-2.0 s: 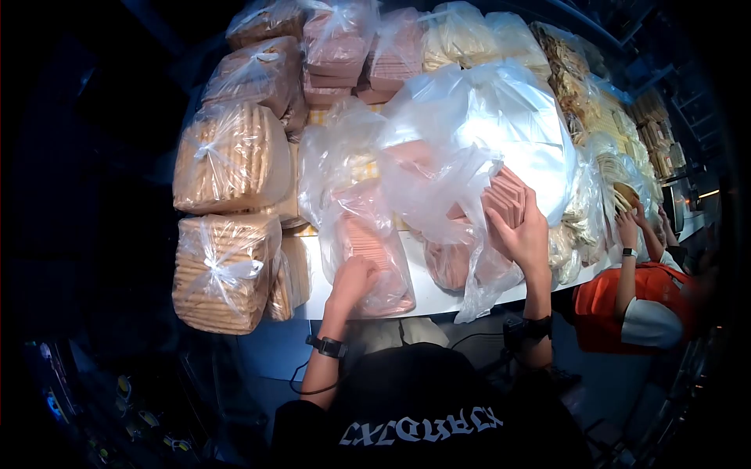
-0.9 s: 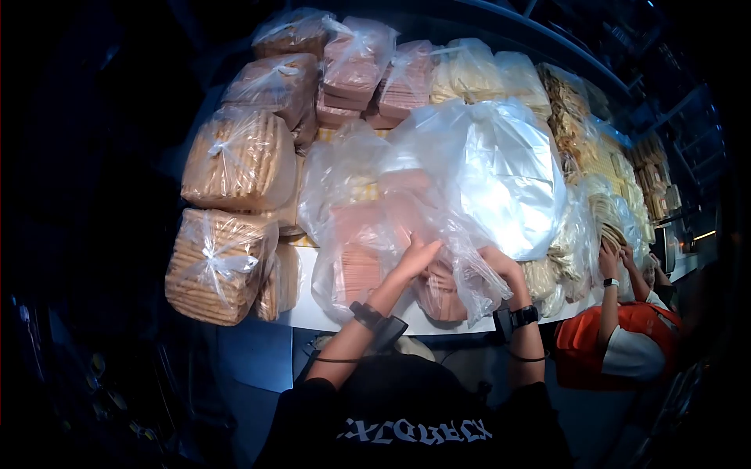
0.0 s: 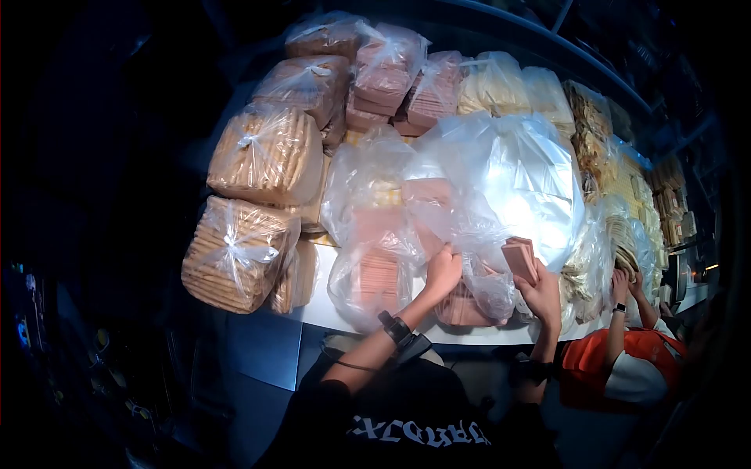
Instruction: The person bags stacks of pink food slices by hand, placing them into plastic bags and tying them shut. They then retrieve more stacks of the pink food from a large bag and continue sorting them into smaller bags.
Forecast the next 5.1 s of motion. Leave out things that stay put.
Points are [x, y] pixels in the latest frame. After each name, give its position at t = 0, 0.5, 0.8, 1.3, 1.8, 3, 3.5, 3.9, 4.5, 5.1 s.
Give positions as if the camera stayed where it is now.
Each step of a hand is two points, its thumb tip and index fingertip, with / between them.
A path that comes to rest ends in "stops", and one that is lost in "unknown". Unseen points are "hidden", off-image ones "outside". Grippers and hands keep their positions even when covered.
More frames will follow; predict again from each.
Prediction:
stack of pink slices: [520, 259] [495, 307] [394, 275] [419, 259] [393, 268] [381, 291] [371, 283] [373, 280] [378, 280] [381, 279]
left hand: [456, 254]/[453, 245] [392, 282]/[390, 281] [369, 307]/[367, 299] [371, 304]/[371, 292] [374, 303]/[373, 289] [360, 308]/[366, 299] [373, 301]/[357, 292] [365, 291]/[349, 291] [367, 288]/[357, 296] [345, 295]/[320, 287]
right hand: [519, 276]/[526, 266] [500, 320]/[474, 305] [394, 276]/[385, 272] [417, 259]/[406, 255] [385, 273]/[386, 266] [384, 300]/[379, 283] [383, 287]/[380, 278] [390, 291]/[387, 286] [396, 289]/[397, 287] [414, 280]/[425, 261]

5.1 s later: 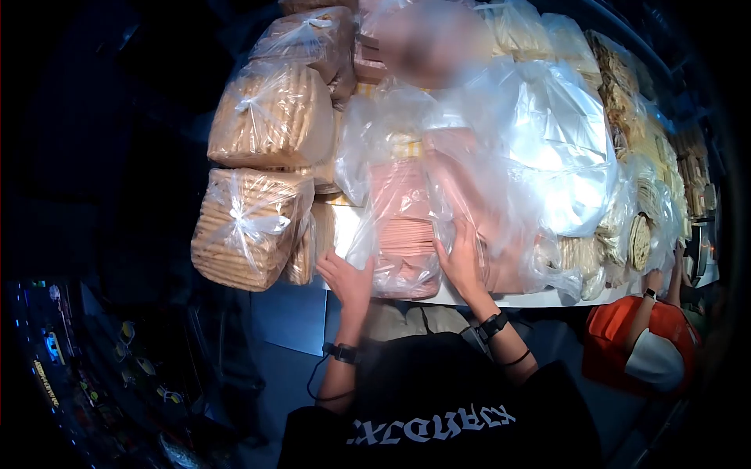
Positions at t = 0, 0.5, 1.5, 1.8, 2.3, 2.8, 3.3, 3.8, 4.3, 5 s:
small plastic bag of pink slices: [404, 225] [405, 230] [395, 223] [396, 226] [399, 223] [396, 219] [397, 212] [384, 204] [371, 251] [375, 265]
left hand: [367, 259]/[340, 253] [348, 267]/[353, 265] [327, 270]/[329, 262] [363, 264]/[346, 245] [355, 244]/[362, 231] [358, 217]/[374, 218] [369, 193]/[374, 190] [410, 270]/[387, 250] [284, 276]/[281, 264] [453, 244]/[447, 252]
right hand: [442, 240]/[453, 219] [437, 141]/[439, 155] [464, 238]/[461, 237] [423, 253]/[422, 252] [407, 259]/[401, 259] [430, 217]/[423, 216] [426, 206]/[423, 205] [426, 154]/[425, 150] [462, 169]/[461, 190] [467, 213]/[459, 240]

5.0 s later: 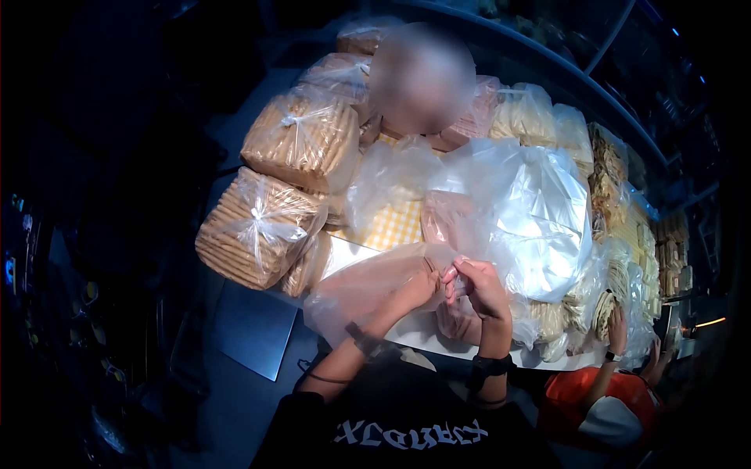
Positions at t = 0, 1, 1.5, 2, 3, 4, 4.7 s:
left hand: [438, 289]/[430, 295] [429, 262]/[423, 266] [438, 279]/[428, 279] [434, 288]/[432, 284] [429, 301]/[428, 287] [327, 332]/[311, 297] [328, 286]/[341, 282]
right hand: [460, 258]/[449, 279] [474, 244]/[457, 255] [467, 259]/[451, 277] [457, 266]/[439, 285] [436, 276]/[422, 288] [451, 301]/[449, 251] [423, 256]/[419, 270]

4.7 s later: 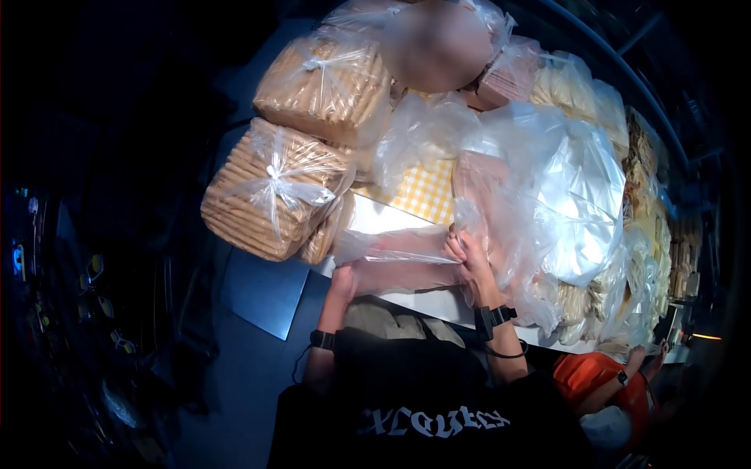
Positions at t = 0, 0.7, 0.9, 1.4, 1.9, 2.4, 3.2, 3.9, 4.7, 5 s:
small plastic bag of pink slices: [401, 259] [412, 247] [411, 249] [412, 253] [410, 255] [414, 255] [406, 257] [409, 260] [389, 251] [392, 265]
left hand: [351, 251]/[364, 246] [392, 234]/[399, 228] [400, 233]/[404, 224] [406, 240]/[401, 235] [399, 238]/[406, 236] [400, 235]/[394, 223] [389, 243]/[389, 242] [428, 238]/[414, 225] [404, 203]/[395, 200] [430, 236]/[431, 238]
right hand: [460, 224]/[455, 240] [474, 223]/[473, 225] [420, 221]/[420, 222] [410, 230]/[400, 241] [429, 221]/[417, 242] [419, 256]/[410, 244] [421, 236]/[417, 230] [416, 232]/[412, 235] [422, 231]/[413, 233] [412, 243]/[404, 241]

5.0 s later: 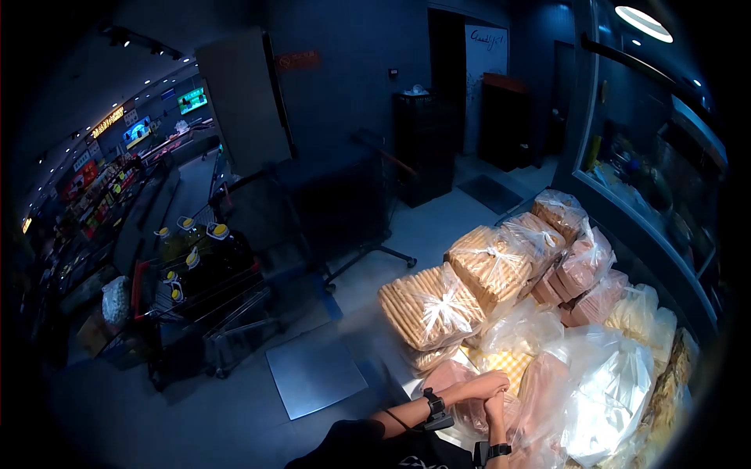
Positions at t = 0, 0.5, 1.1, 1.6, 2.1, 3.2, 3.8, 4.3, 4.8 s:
small plastic bag of pink slices: [464, 399] [473, 399] [470, 401] [470, 402] [472, 399] [473, 401] [480, 402] [487, 403] [535, 366]
left hand: [501, 388]/[501, 390] [482, 389]/[481, 381] [481, 393]/[483, 394] [480, 390]/[480, 391] [478, 389]/[478, 389] [474, 389]/[475, 389] [476, 390]/[474, 395] [503, 397]/[493, 392] [565, 367]/[565, 358]
right hand: [484, 392]/[480, 388] [491, 389]/[481, 392] [485, 393]/[483, 393] [487, 397]/[492, 392] [489, 395]/[493, 395] [497, 394]/[490, 397] [492, 391]/[485, 393] [506, 384]/[501, 389] [530, 392]/[522, 384]

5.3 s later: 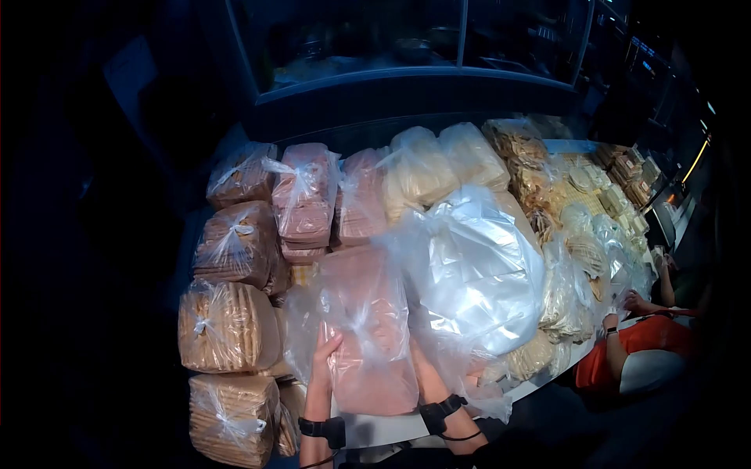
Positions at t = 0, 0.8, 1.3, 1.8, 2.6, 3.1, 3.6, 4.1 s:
small plastic bag of pink slices: [366, 328] [354, 181] [351, 180] [354, 186] stops
large plastic bag of pink slices: [467, 369] [467, 369] [467, 369] [429, 369] [445, 376] [422, 373] stops
empty clear plastic bag: hidden hidden hidden hidden hidden [473, 284] [378, 415] [380, 419]
left hand: [338, 338]/[336, 318] [358, 195]/[344, 177] [357, 219]/[353, 205] [424, 380]/[411, 382] [434, 403]/[423, 389] [393, 413]/[390, 408] [363, 393]/[386, 380] [356, 419]/[325, 394]
right hand: [401, 354]/[401, 332] [365, 170]/[371, 164] [367, 175]/[371, 165] [499, 346]/[486, 334] [507, 392]/[510, 385] [501, 307]/[507, 289] outside [429, 373]/[422, 359]

